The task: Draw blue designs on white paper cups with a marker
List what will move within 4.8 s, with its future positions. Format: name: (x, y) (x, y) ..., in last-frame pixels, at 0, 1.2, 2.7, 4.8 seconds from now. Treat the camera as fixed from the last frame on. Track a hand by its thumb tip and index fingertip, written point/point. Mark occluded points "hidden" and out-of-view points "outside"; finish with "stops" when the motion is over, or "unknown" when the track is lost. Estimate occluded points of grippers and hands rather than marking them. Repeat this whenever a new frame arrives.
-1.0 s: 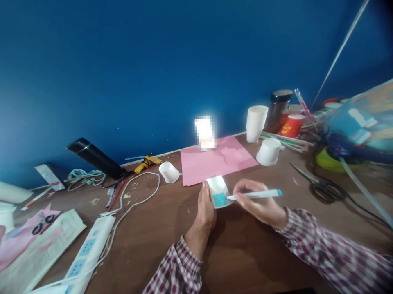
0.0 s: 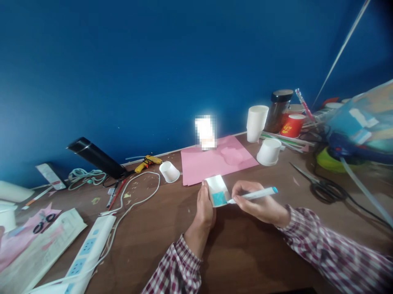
white and blue marker: (253, 195) (252, 196) (245, 189) (249, 185)
right hand: (232, 197)/(237, 202) (233, 197)/(235, 201) (229, 196)/(231, 200) (233, 189)/(235, 194)

